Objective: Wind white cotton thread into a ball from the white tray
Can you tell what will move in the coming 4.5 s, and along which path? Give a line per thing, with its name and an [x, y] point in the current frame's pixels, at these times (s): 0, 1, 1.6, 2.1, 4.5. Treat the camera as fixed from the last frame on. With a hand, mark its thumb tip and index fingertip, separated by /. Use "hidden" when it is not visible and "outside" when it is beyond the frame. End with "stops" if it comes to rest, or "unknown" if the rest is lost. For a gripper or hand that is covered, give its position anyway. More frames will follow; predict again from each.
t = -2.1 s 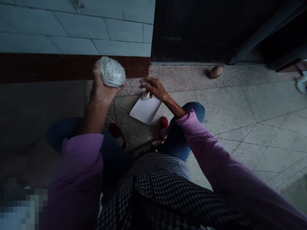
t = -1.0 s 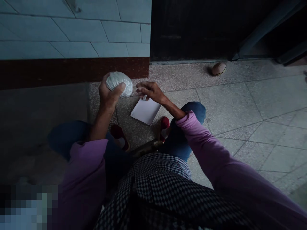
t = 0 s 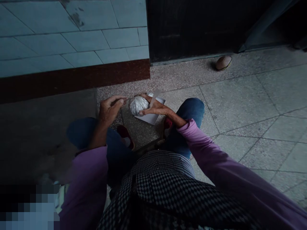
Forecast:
large ball of white thread: [139, 105] hidden [155, 83] [140, 97] [138, 114]
left hand: [125, 99]/[125, 100] [135, 106]/[136, 110] [140, 121]/[139, 121] [134, 103]/[131, 94] [135, 107]/[131, 110]

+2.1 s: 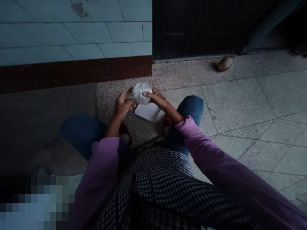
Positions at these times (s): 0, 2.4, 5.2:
large ball of white thread: [142, 93] [139, 111] [145, 110]
left hand: [135, 99]/[132, 90] [136, 104]/[132, 106] unknown
right hand: [138, 91]/[139, 89] [137, 112]/[133, 102] [140, 111]/[143, 104]

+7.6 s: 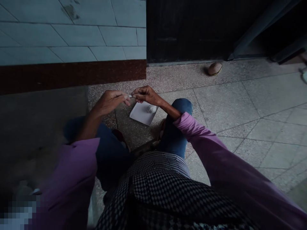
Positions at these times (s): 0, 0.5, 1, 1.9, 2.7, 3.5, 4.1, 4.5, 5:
looped length of white thread: [129, 97] [122, 107] [125, 106] [117, 87] [135, 97] [133, 98] [131, 97] [131, 98] [119, 94]
left hand: [126, 97]/[128, 103] [123, 91]/[126, 95] [127, 94]/[129, 97] [124, 88]/[119, 76] [132, 101]/[134, 99] [134, 102]/[136, 93] [128, 99]/[132, 97] [129, 99]/[134, 96] [121, 91]/[123, 80]
right hand: [131, 96]/[131, 98] [132, 90]/[135, 95] [131, 81]/[140, 91] [120, 116]/[125, 118] [132, 87]/[140, 91] [133, 92]/[139, 95] [132, 94]/[130, 93] [128, 94]/[132, 95] [123, 106]/[125, 107]

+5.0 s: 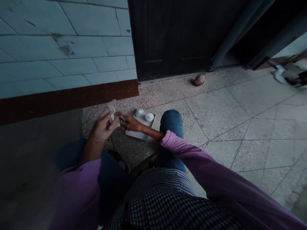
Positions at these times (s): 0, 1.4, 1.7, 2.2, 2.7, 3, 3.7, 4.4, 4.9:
looped length of white thread: [113, 115] [116, 115] [122, 120] [124, 119] [120, 120] [122, 119] [112, 121] [120, 124] [118, 124]
left hand: [114, 112]/[116, 102] [123, 116]/[122, 110] [125, 119]/[121, 124] [127, 118]/[124, 121] [120, 117]/[123, 121] [123, 119]/[124, 124] [114, 111]/[115, 105] [125, 123]/[123, 125] [118, 117]/[124, 117]
right hand: [118, 125]/[119, 126] [114, 136]/[120, 135] [117, 109]/[129, 113] [123, 111]/[122, 107] [121, 118]/[124, 116] [123, 112]/[126, 112] [108, 129]/[114, 130] [116, 120]/[127, 118] [112, 113]/[123, 117]

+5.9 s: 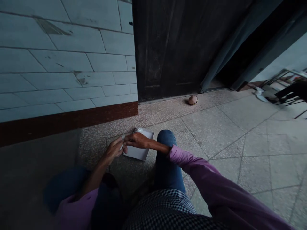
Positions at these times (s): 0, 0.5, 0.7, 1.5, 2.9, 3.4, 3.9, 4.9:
looped length of white thread: [123, 142] [124, 145] [123, 145] [125, 144] [135, 137] [123, 139] [125, 144] [119, 141]
left hand: [128, 140]/[127, 141] [129, 140]/[123, 152] [127, 139]/[128, 145] [128, 139]/[129, 143] [140, 136]/[141, 140] [126, 130]/[129, 131] [131, 137]/[131, 142] [117, 131]/[125, 130]
right hand: [124, 146]/[128, 148] [118, 137]/[127, 139] [118, 136]/[128, 138] [124, 148]/[129, 150] [139, 133]/[140, 132] unknown

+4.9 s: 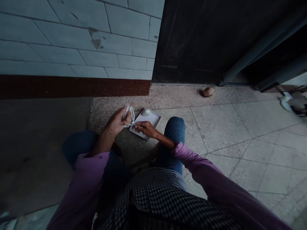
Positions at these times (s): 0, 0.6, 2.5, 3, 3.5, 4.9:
looped length of white thread: [129, 116] [133, 120] [133, 112] [134, 112] [125, 102] [134, 113]
left hand: [129, 105]/[136, 106] [139, 114]/[138, 119] [144, 108]/[144, 106] [141, 105]/[135, 118] [129, 91]/[133, 91] [136, 103]/[136, 119]
right hand: [135, 127]/[135, 131] [133, 123]/[135, 126] [133, 135]/[139, 136] [137, 101]/[139, 103] [128, 126]/[129, 129] [132, 106]/[134, 107]

